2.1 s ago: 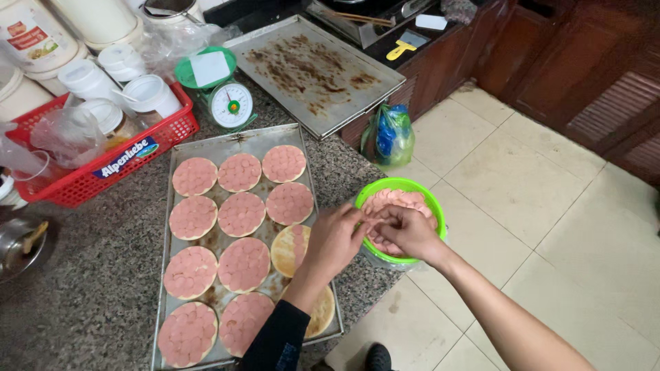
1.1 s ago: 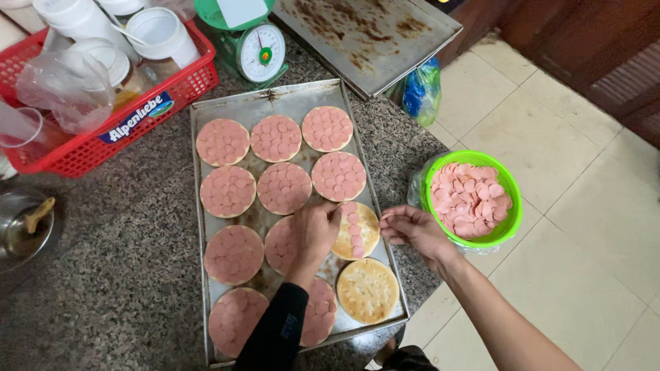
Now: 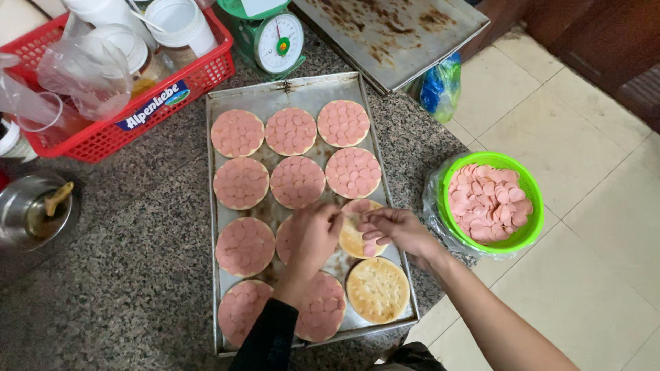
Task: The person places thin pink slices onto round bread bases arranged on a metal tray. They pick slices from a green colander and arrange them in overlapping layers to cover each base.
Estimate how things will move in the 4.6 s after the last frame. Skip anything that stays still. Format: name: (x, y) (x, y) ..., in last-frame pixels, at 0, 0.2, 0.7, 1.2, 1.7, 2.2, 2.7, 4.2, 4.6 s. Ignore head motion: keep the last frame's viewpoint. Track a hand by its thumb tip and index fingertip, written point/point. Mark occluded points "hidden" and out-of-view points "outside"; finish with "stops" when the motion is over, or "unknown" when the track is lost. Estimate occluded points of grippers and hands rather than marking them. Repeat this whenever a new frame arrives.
small bunch of thin pink slices: (365, 223) (368, 222) (368, 221) (392, 222) hidden hidden hidden hidden hidden
small bunch of thin pink slices: hidden hidden hidden hidden hidden (524, 212) (488, 217) (393, 233) (384, 232)
left hand: (343, 214)/(340, 212) (335, 211)/(330, 214) (340, 214)/(332, 217) (345, 207)/(335, 215) (440, 218)/(431, 220) (463, 230)/(455, 226) (495, 231)/(488, 220) (337, 227)/(329, 232) (353, 227)/(347, 227)
right hand: (374, 219)/(364, 220) (379, 216)/(369, 220) (381, 217)/(372, 219) (403, 215)/(393, 213) (522, 225)/(522, 210) (523, 226)/(526, 207) (501, 221)/(489, 212) (396, 229)/(391, 229) (396, 222)/(381, 229)

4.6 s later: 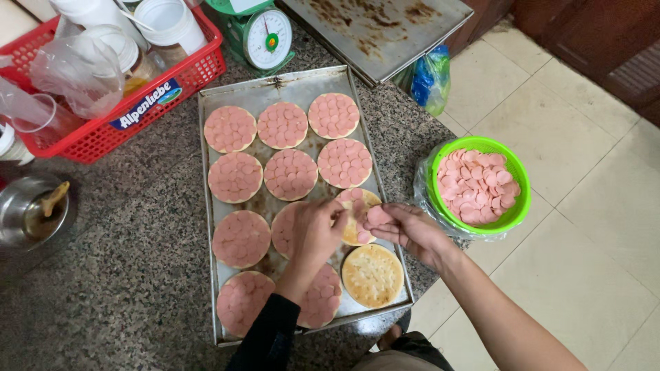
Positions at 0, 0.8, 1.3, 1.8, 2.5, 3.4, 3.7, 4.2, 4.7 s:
small bunch of thin pink slices: (377, 216) (379, 214) (376, 223) (366, 226) (377, 222) (379, 229) (392, 226) (382, 225) (373, 215)
left hand: (347, 211)/(341, 212) (326, 208)/(322, 214) (339, 223)/(335, 225) (361, 226)/(361, 215) (347, 231)/(344, 233) (340, 219)/(337, 219) (358, 238)/(354, 237) (362, 229)/(354, 230) (368, 212)/(366, 204)
right hand: (388, 206)/(374, 213) (385, 212)/(376, 208) (379, 222)/(374, 219) (368, 233)/(364, 233) (384, 221)/(377, 220) (386, 226)/(379, 226) (395, 223)/(387, 220) (389, 222)/(382, 223) (383, 211)/(373, 210)

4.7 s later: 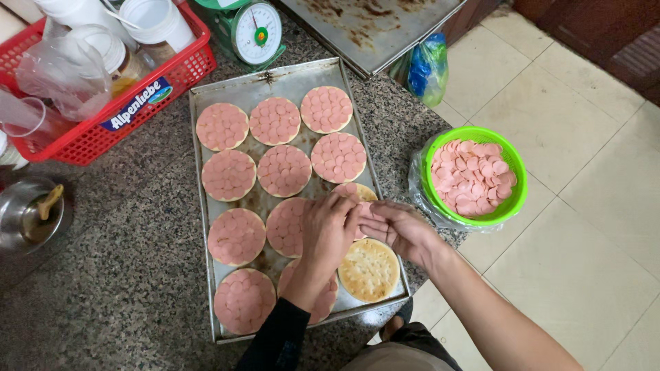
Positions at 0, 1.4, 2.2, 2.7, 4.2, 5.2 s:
left hand: (357, 208)/(355, 200) (355, 198)/(352, 193) (342, 205)/(334, 208) (358, 213)/(349, 204) (382, 194)/(371, 197) (441, 221)/(432, 215)
right hand: (375, 206)/(365, 205) (371, 200)/(362, 197) (381, 208)/(376, 208) (377, 197)/(363, 207) (476, 194)/(471, 185) (495, 212)/(491, 206)

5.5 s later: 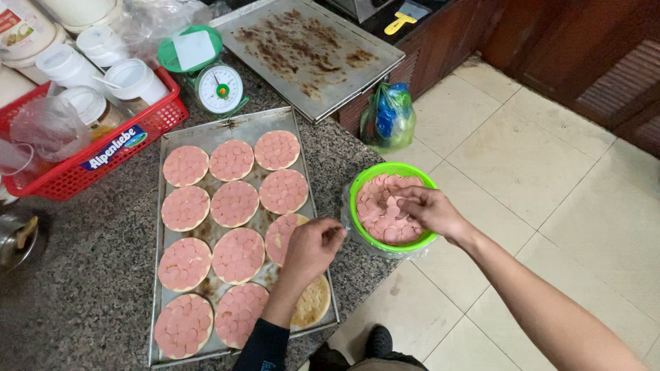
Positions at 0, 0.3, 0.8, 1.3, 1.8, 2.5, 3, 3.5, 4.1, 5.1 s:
small bunch of thin pink slices: (397, 201) (372, 204) (327, 217) (304, 228) (297, 229) (283, 239) (297, 235) (300, 235) (317, 233) (301, 226)
left hand: (345, 232)/(340, 227) (364, 215)/(359, 207) (299, 221)/(294, 222) (258, 230)/(259, 227) (262, 225)/(256, 226) (273, 235)/(273, 232) (265, 236)/(264, 235) (273, 231)/(272, 229) (284, 206)/(284, 208) (294, 217)/(291, 216)
right hand: (400, 204)/(393, 199) (386, 203)/(377, 200) (329, 213)/(324, 215) (308, 226)/(302, 226) (301, 229)/(297, 227) (289, 234)/(285, 235) (296, 232)/(294, 233) (300, 234)/(299, 237) (324, 233)/(319, 229) (314, 229)/(308, 227)

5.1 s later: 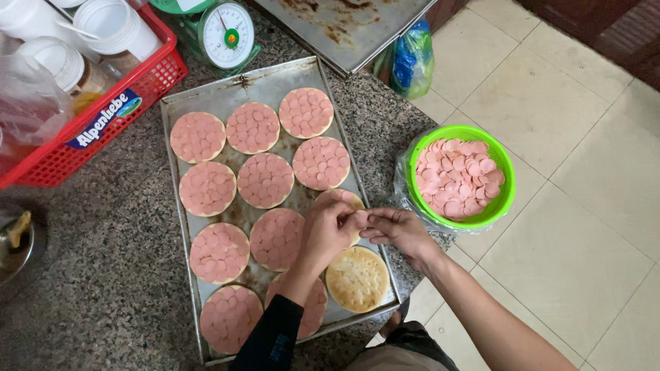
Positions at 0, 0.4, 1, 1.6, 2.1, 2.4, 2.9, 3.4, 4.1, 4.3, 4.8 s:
small bunch of thin pink slices: hidden hidden hidden hidden hidden (470, 210) (471, 203) (413, 214) (382, 228) stops
left hand: (360, 212)/(354, 210) (350, 203)/(348, 203) (351, 197)/(347, 198) (401, 201)/(391, 202) (412, 229)/(405, 228) (424, 236)/(417, 234) (455, 228)/(446, 223) (421, 223)/(416, 220) (357, 223)/(351, 225) (358, 216)/(355, 215) (356, 217)/(357, 218)
right hand: (372, 219)/(363, 215) (384, 213)/(373, 213) (389, 218)/(379, 218) (478, 211)/(469, 189) (471, 222)/(452, 213) (472, 222)/(469, 214) (484, 203)/(462, 196) (423, 220)/(408, 209) (383, 228)/(378, 222) (385, 233)/(381, 226) (389, 227)/(383, 223)

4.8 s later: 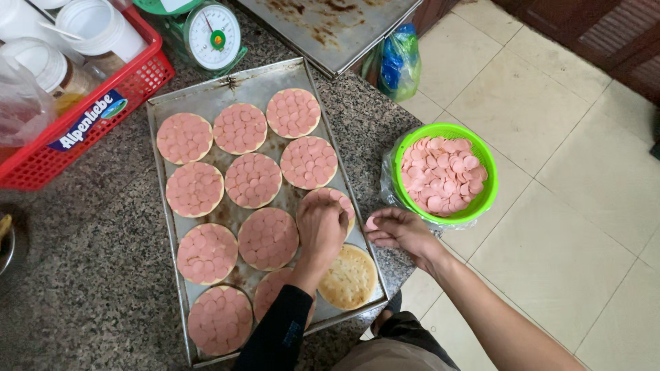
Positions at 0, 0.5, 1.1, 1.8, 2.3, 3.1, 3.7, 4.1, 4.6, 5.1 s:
small bunch of thin pink slices: (372, 223) (356, 224) hidden hidden hidden hidden hidden hidden hidden hidden
small bunch of thin pink slices: hidden hidden hidden hidden hidden (430, 187) (375, 208) (384, 217) (369, 223) (353, 219)
left hand: (345, 211)/(346, 213) (352, 221)/(349, 219) (343, 223)/(335, 224) (360, 202)/(351, 208) (413, 202)/(405, 202) (433, 197)/(424, 190) (362, 211)/(352, 212) (341, 233)/(339, 231) (345, 231)/(337, 235) (345, 219)/(341, 217)
right hand: (377, 221)/(371, 218) (364, 224)/(358, 221) (381, 215)/(372, 217) (466, 187)/(461, 184) (470, 178)/(455, 158) (443, 182)/(434, 180) (386, 206)/(373, 203) (389, 212)/(382, 212) (376, 224)/(368, 219) (363, 214)/(353, 214)

